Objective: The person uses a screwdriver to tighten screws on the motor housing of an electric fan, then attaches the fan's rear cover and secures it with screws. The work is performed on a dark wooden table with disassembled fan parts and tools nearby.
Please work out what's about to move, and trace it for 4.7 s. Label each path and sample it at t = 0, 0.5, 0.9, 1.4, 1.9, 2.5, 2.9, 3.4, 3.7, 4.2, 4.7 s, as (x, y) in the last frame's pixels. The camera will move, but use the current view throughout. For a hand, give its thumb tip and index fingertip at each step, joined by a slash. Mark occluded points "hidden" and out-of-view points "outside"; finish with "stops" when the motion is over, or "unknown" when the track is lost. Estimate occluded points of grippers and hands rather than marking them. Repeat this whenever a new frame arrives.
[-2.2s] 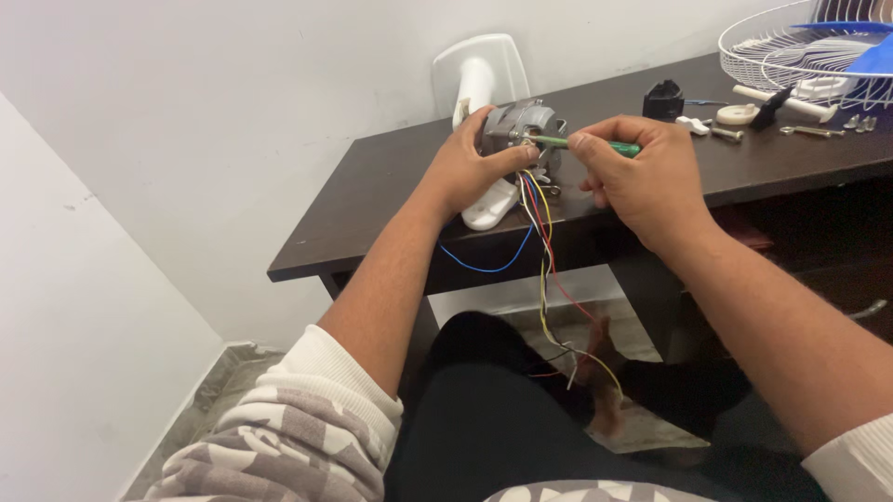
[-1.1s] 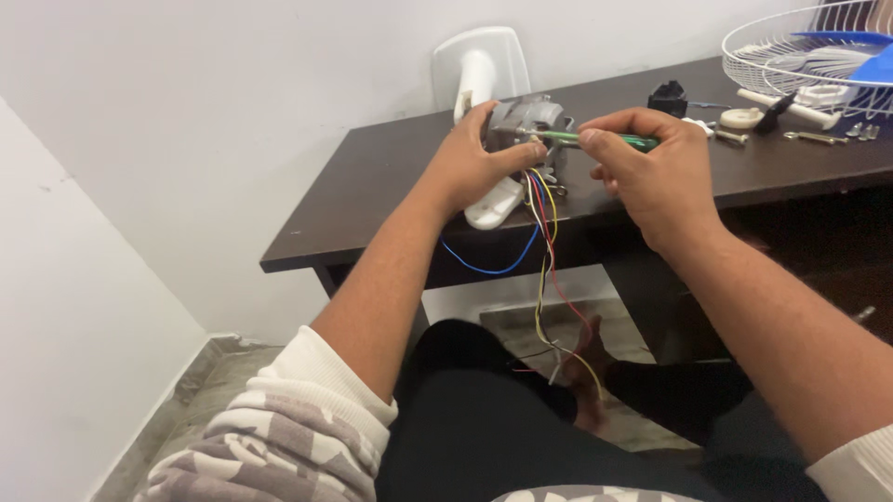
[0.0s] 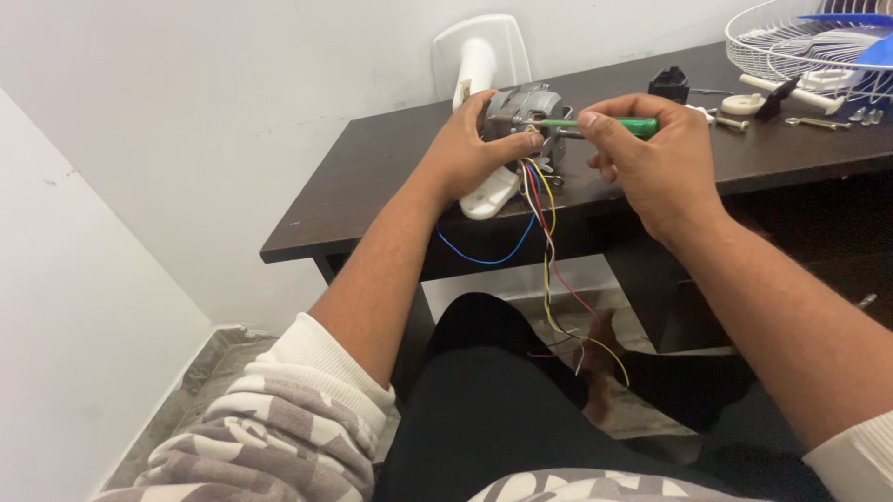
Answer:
green-handled screwdriver: (594, 125) (596, 124) (595, 125) (587, 132) (588, 135) stops
right hand: (585, 120)/(585, 126) (587, 118)/(585, 124) (580, 126)/(581, 123) (584, 104)/(578, 135) (580, 124)/(584, 134) (575, 135)/(575, 135) (576, 132)/(570, 130) (581, 131)/(563, 128) (567, 149)/(560, 135) (569, 143)/(563, 129) (567, 148)/(578, 138)

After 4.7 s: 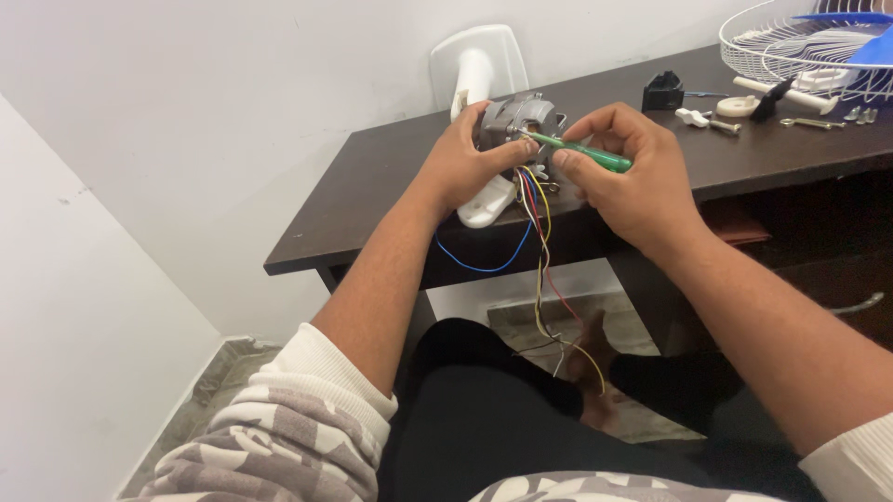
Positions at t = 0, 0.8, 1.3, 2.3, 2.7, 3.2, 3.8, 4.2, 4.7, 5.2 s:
green-handled screwdriver: (579, 149) (581, 152) (582, 147) (582, 145) (581, 149) (582, 146) (581, 146) (609, 122) (582, 137) (556, 151)
left hand: (530, 151)/(485, 103) (531, 153)/(492, 108) (532, 153)/(487, 107) (529, 153)/(492, 110) (532, 155)/(487, 109) (531, 152)/(489, 108) (529, 154)/(490, 109) (528, 152)/(481, 109) (527, 136)/(458, 106) (516, 144)/(474, 108)
right hand: (561, 156)/(571, 146) (563, 159)/(555, 153) (570, 139)/(575, 144) (571, 127)/(573, 136) (569, 144)/(556, 145) (569, 134)/(559, 147) (566, 143)/(558, 146) (584, 125)/(580, 124) (542, 124)/(533, 105) (522, 142)/(518, 119)

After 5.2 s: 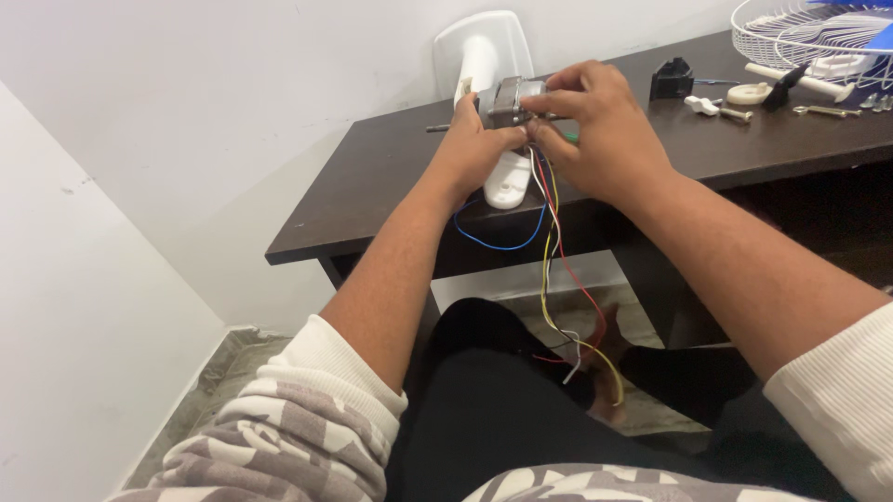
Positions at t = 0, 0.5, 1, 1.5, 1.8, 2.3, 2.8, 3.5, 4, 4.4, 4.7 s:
green-handled screwdriver: (569, 137) (569, 137) (569, 137) (569, 137) (569, 137) (569, 137) (569, 137) (563, 146) (569, 144) (602, 80) (592, 102)
left hand: (525, 132)/(481, 96) (476, 115)/(473, 97) (481, 113)/(479, 99) (486, 112)/(476, 97) (485, 113)/(475, 96) (543, 130)/(474, 88) (544, 125)/(469, 84) (531, 124)/(472, 84) (528, 127)/(474, 90) (521, 125)/(469, 89) (520, 122)/(487, 96)
right hand: (531, 130)/(526, 106) (528, 110)/(533, 103) (525, 105)/(540, 108) (530, 110)/(540, 108) (535, 114)/(532, 107) (597, 112)/(607, 127) (593, 131)/(604, 126) (578, 152)/(569, 134) (590, 150)/(597, 142) (648, 62)/(632, 109) (626, 70)/(620, 126)

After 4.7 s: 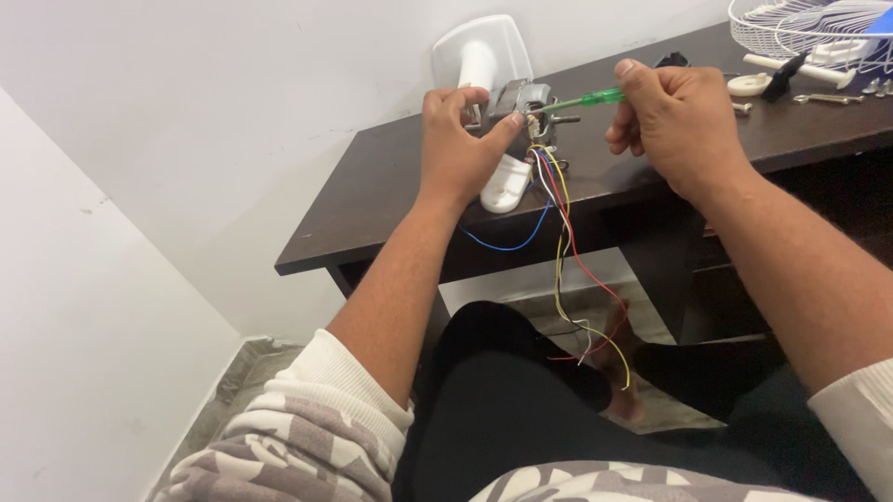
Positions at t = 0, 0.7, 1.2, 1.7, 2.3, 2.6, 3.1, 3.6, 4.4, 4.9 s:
green-handled screwdriver: (589, 99) (590, 97) (586, 99) (588, 101) (590, 102) (585, 112) stops
left hand: (518, 122)/(484, 98) (497, 115)/(481, 102) (489, 117)/(469, 93) (513, 123)/(446, 69) (518, 125)/(455, 65) (515, 125)/(460, 67) (515, 125)/(471, 82) (515, 125)/(486, 94) (514, 121)/(488, 94) (514, 127)/(508, 111)
right hand: (623, 65)/(619, 122) (623, 61)/(618, 122) (622, 63)/(616, 122) (615, 74)/(613, 120) (604, 80)/(607, 109) (585, 118)/(597, 114) (583, 108)/(598, 106) (590, 99)/(589, 123) (573, 111)/(575, 108) (571, 115)/(572, 111)

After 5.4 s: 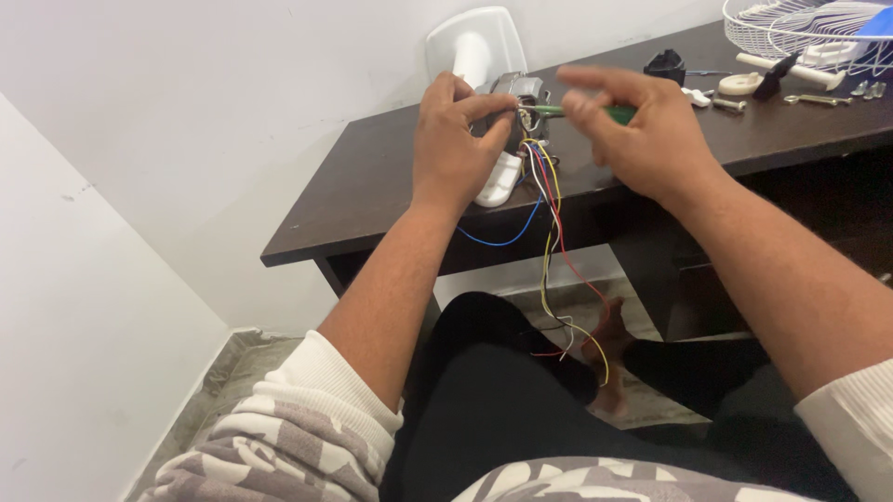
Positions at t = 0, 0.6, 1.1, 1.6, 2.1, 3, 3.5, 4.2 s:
right hand: (573, 109)/(568, 90) (576, 89)/(572, 126) (572, 103)/(584, 123) (573, 103)/(576, 109) (578, 104)/(576, 104) (580, 107)/(588, 111) (577, 97)/(585, 104) (576, 91)/(582, 109)

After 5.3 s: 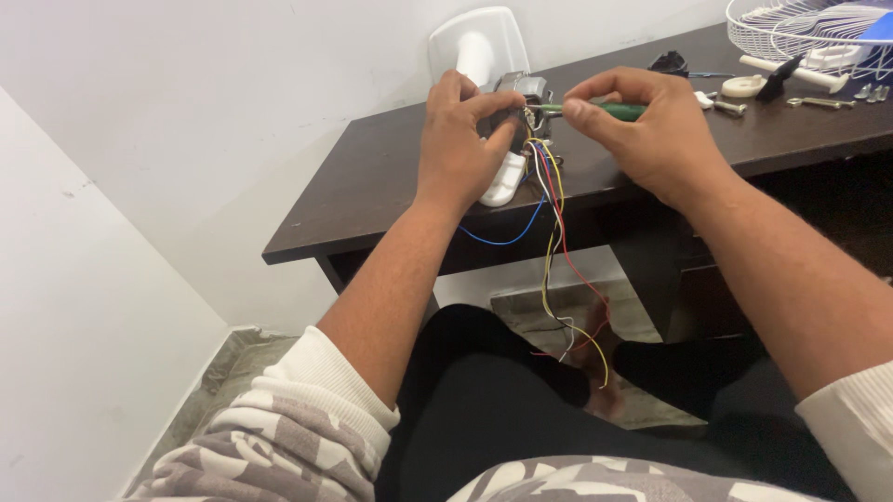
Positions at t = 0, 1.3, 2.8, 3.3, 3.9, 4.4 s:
right hand: (570, 109)/(573, 106) (573, 111)/(574, 112) (572, 111)/(574, 108) (571, 115)/(572, 115) (579, 96)/(583, 130) (571, 108)/(569, 113)

